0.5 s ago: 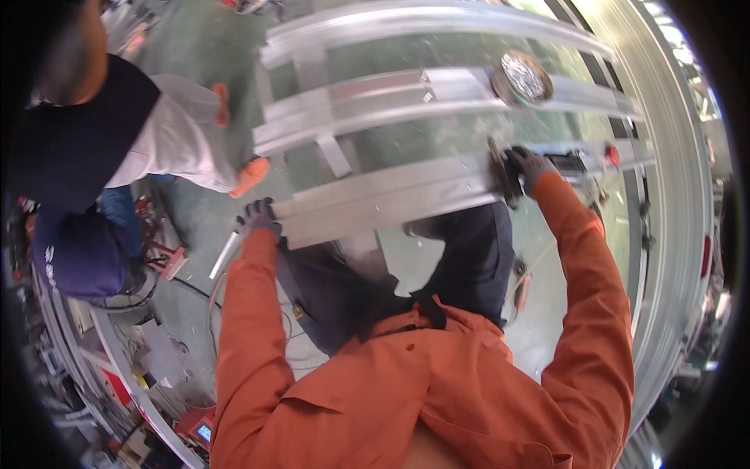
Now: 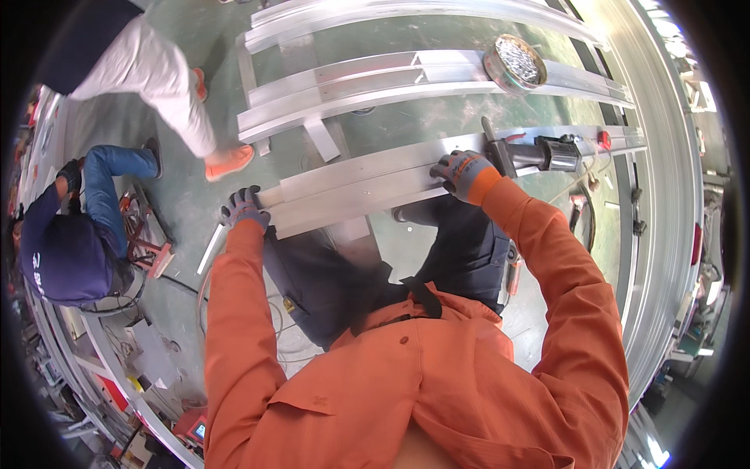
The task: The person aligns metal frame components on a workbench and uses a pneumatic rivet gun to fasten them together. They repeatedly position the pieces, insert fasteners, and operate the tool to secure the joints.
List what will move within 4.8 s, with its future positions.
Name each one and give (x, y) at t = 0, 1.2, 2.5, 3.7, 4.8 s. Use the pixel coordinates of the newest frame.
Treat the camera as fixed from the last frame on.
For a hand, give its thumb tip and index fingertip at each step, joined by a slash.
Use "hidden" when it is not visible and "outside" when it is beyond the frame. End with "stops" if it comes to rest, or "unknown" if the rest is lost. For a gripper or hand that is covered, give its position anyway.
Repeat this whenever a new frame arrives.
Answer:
left hand: (264, 217)/(253, 188) (269, 217)/(251, 189) (266, 209)/(257, 194) (279, 200)/(278, 188) (280, 204)/(272, 190)
right hand: (448, 184)/(437, 175) (366, 163)/(375, 147) (359, 176)/(364, 167) (369, 178)/(368, 172) (377, 176)/(382, 167)

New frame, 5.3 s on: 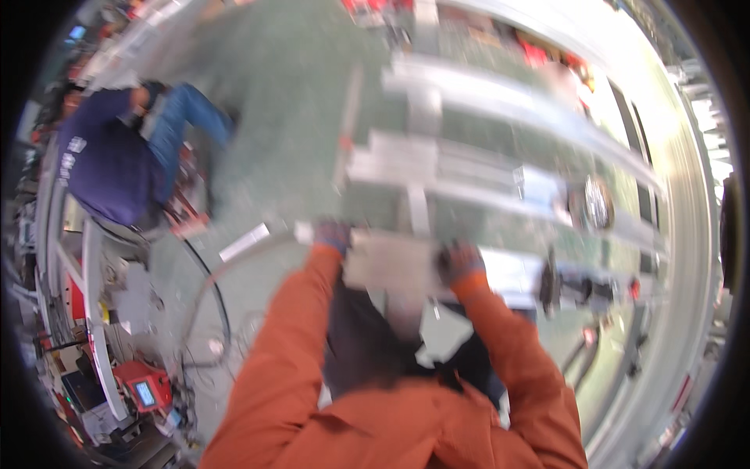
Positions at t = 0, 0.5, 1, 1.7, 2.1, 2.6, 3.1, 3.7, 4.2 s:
black pneumatic rivet gun: (572, 287) (572, 287) (572, 287) (574, 282) (573, 268) (513, 268) (521, 265) (508, 261) (493, 256)
left hand: (347, 243)/(342, 232) (353, 240)/(355, 229) (353, 237)/(354, 226) (350, 244)/(345, 227) (351, 236)/(356, 224) stops
right hand: (441, 261)/(445, 258) (447, 257)/(449, 253) (451, 258)/(454, 248) (577, 295)/(577, 262) (566, 273)/(563, 252) (498, 277)/(487, 257) (506, 276)/(495, 256) (493, 275)/(491, 259) (482, 267)/(481, 272)

